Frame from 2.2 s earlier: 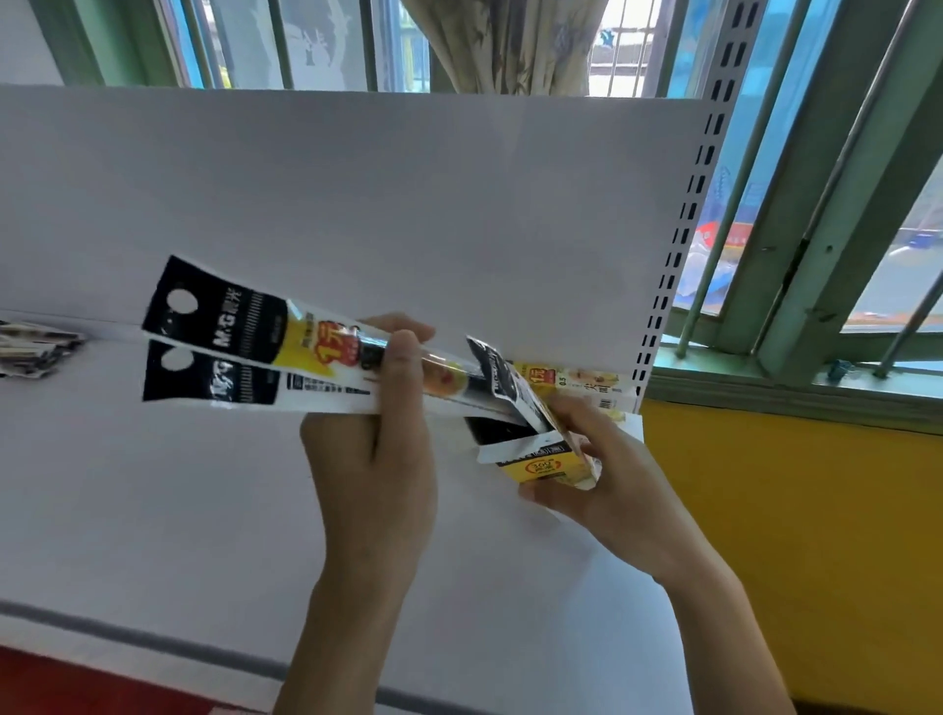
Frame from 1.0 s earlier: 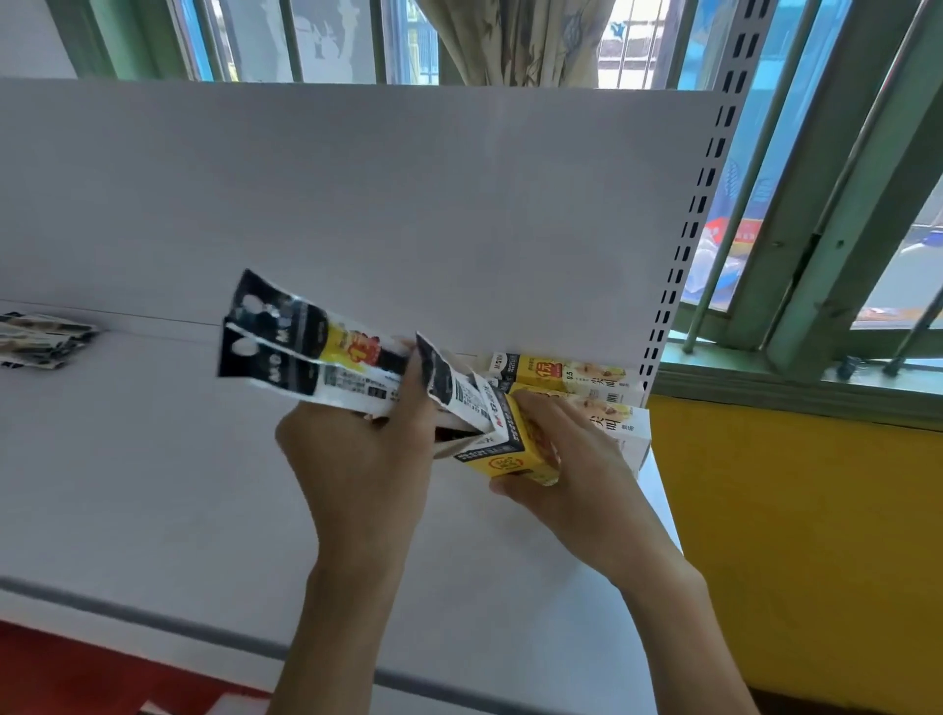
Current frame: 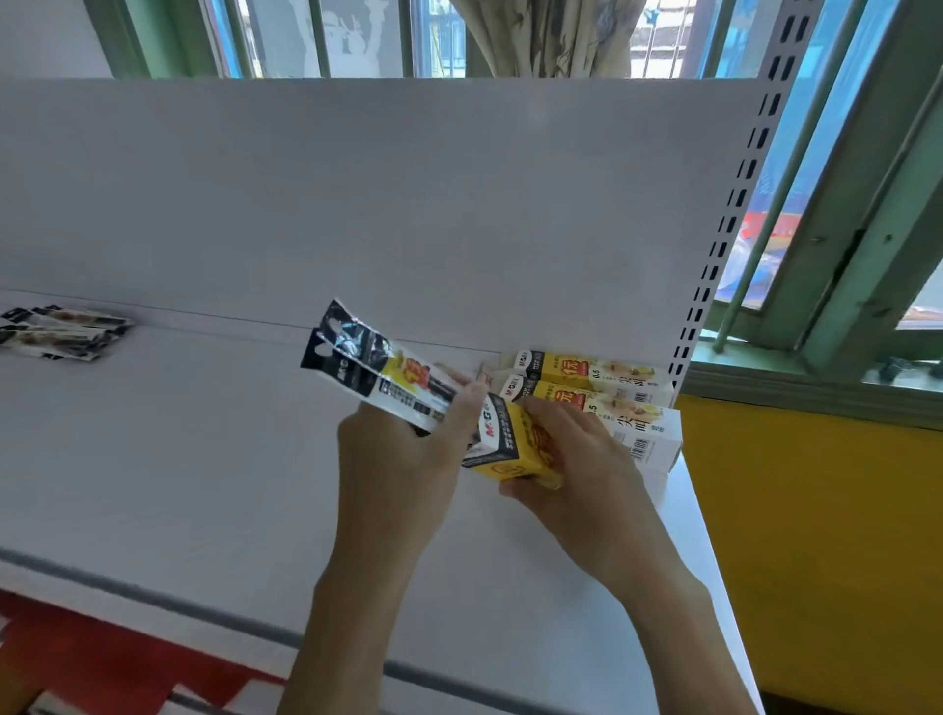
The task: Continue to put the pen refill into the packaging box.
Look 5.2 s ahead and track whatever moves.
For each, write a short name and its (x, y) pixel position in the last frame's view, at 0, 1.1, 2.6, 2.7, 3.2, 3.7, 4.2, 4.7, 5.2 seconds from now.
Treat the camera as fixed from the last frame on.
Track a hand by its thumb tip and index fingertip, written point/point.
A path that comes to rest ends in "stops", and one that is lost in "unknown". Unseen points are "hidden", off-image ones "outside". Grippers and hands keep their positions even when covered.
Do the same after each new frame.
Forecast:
yellow and white refill box: (533, 447) (558, 450) hidden hidden hidden hidden hidden hidden hidden
left hand: (490, 379)/(487, 392) (491, 394)/(504, 383) outside outside outside outside outside outside outside
right hand: (494, 479)/(506, 391) (532, 450)/(523, 378) outside outside outside (27, 355)/(50, 324) outside outside outside

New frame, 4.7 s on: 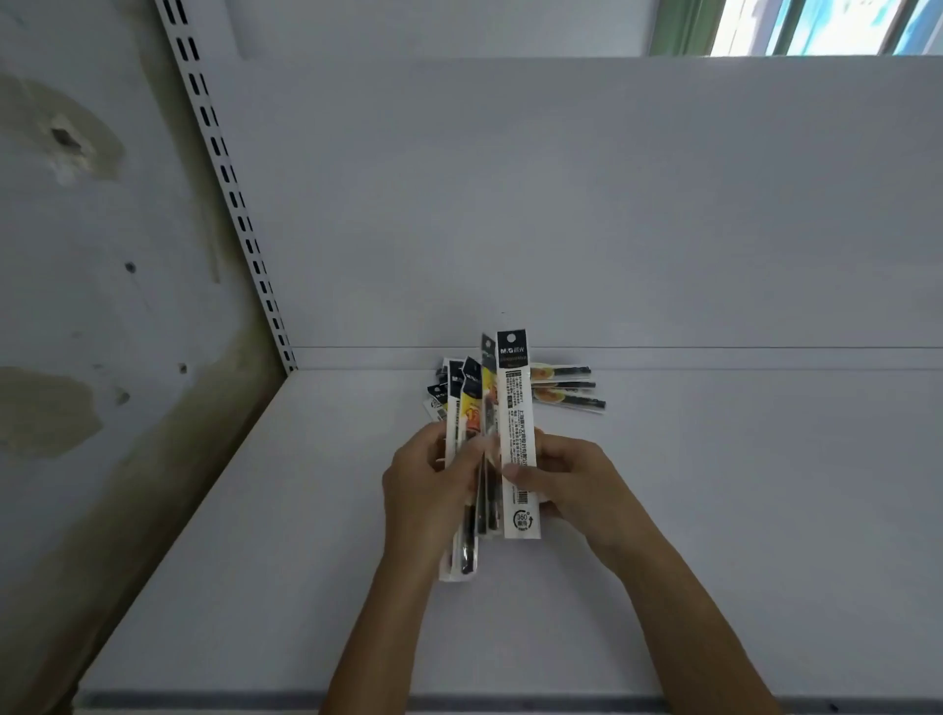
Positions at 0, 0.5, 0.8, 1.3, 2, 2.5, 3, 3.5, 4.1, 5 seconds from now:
bunch of packaged pen refills: (466, 450) (505, 424) (614, 426) outside outside outside outside outside outside outside
packaged pen refill: (517, 435) (652, 433) (795, 466) outside outside outside outside outside outside outside
left hand: (477, 429)/(481, 429) (501, 409)/(517, 420) (637, 435)/(626, 455) outside outside outside outside outside outside outside
right hand: (505, 468)/(495, 446) (626, 472)/(634, 467) (770, 468)/(769, 445) outside outside outside outside outside outside outside

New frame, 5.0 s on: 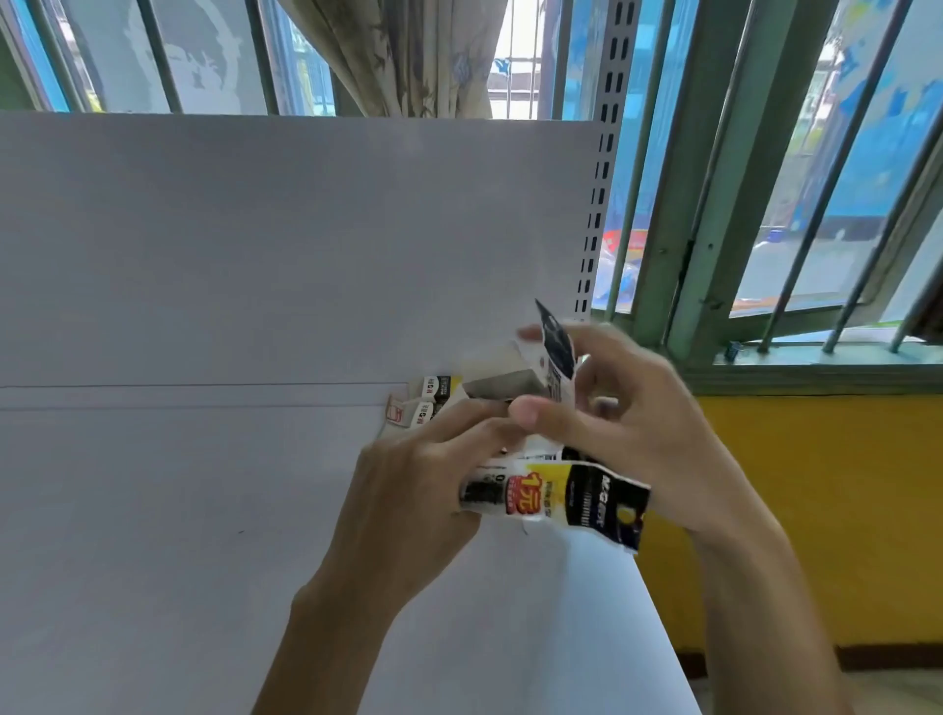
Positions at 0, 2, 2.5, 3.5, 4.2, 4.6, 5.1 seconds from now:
yellow and white refill box: (523, 420) (460, 465) (466, 467) (461, 491) (447, 502) (468, 497) (469, 504)
bunch of packaged pen refills: (523, 489) (222, 473) (251, 463) (284, 457) (307, 484) (344, 480) (335, 497)
left hand: (488, 471)/(533, 418) (330, 400)/(308, 423) (338, 425)/(332, 430) (377, 440)/(364, 452) (338, 452)/(340, 468) (353, 485)/(352, 476) (328, 490)/(337, 482)
right hand: (501, 403)/(501, 354) (429, 488)/(429, 412) (423, 488)/(428, 416) (393, 531)/(407, 447) (384, 549)/(387, 466) (405, 547)/(407, 457) (407, 547)/(407, 464)

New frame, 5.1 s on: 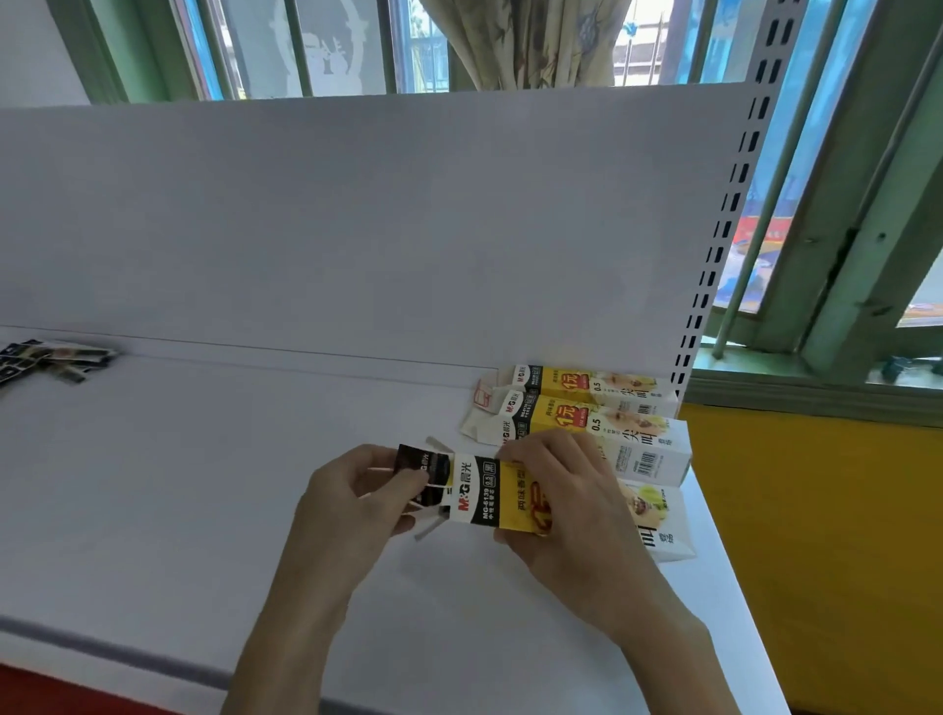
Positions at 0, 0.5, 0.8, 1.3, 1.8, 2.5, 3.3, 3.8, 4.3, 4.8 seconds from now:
yellow and white refill box: (560, 504) (562, 508) (569, 509) (571, 512) (585, 506) (606, 484) stops
bunch of packaged pen refills: (424, 475) (439, 478) (448, 479) hidden hidden hidden hidden hidden hidden hidden
left hand: (418, 466)/(427, 460) (453, 490)/(455, 478) (474, 505)/(481, 479) (473, 489)/(465, 471) (504, 476)/(492, 456) (199, 518)/(198, 472) outside outside outside outside
right hand: (489, 535)/(496, 453) (488, 533)/(492, 461) (496, 534)/(501, 461) (497, 543)/(497, 463) (519, 528)/(524, 444) (309, 460)/(317, 413) outside outside outside outside

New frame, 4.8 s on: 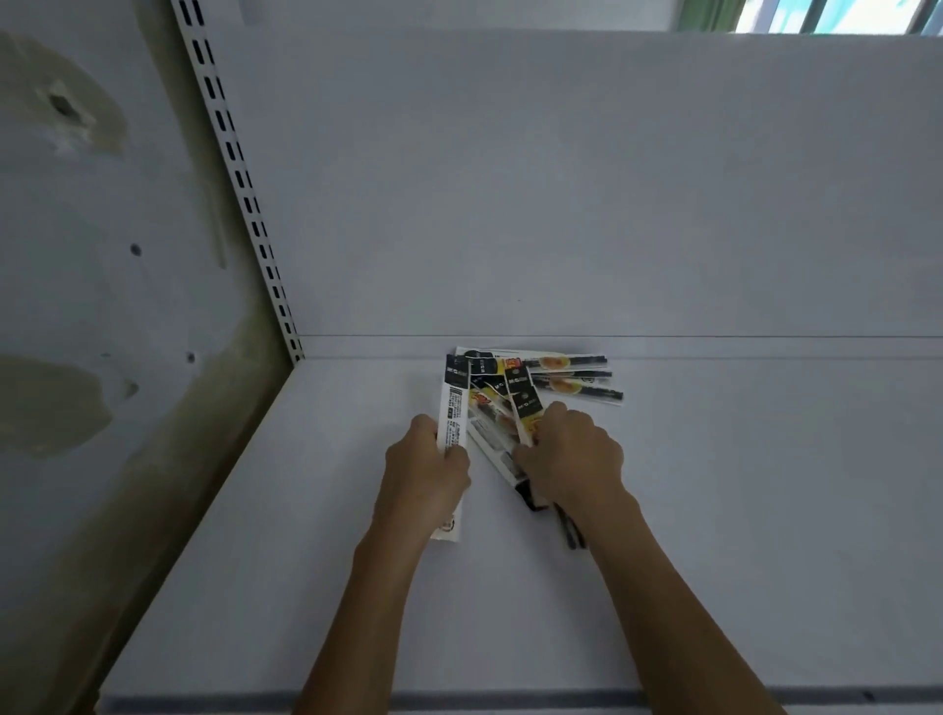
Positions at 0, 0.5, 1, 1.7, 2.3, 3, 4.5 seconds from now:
packaged pen refill: (452, 445) (536, 408) outside outside outside outside outside
pair of packaged pen refills: (542, 450) (694, 417) outside outside outside outside outside
left hand: (449, 441)/(450, 440) (547, 402)/(558, 434) (938, 459)/outside outside outside outside outside
right hand: (516, 438)/(544, 433) (673, 386)/(667, 413) outside outside outside outside outside

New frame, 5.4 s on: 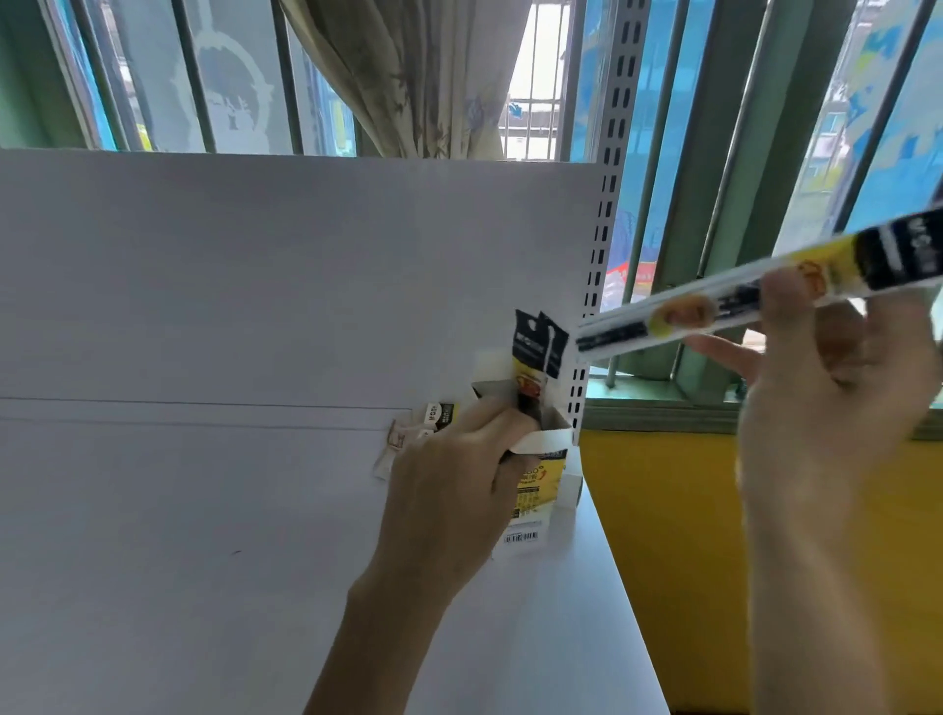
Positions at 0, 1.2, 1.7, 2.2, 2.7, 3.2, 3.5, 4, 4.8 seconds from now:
yellow and white refill box: (533, 472) (548, 468) (541, 465) (476, 459) (471, 518) (414, 550) hidden hidden hidden
packaged pen refill: (766, 288) (552, 374) hidden hidden hidden hidden hidden hidden hidden
left hand: (535, 445)/(539, 437) (547, 453)/(557, 435) (536, 427)/(542, 428) (459, 421)/(473, 415) (400, 522)/(381, 510) outside outside outside outside
right hand: (782, 263)/(819, 243) (539, 364)/(535, 363) (530, 351)/(518, 407) (519, 418)/(545, 344) (513, 531)/(507, 468) (135, 562)/(161, 483) outside outside outside

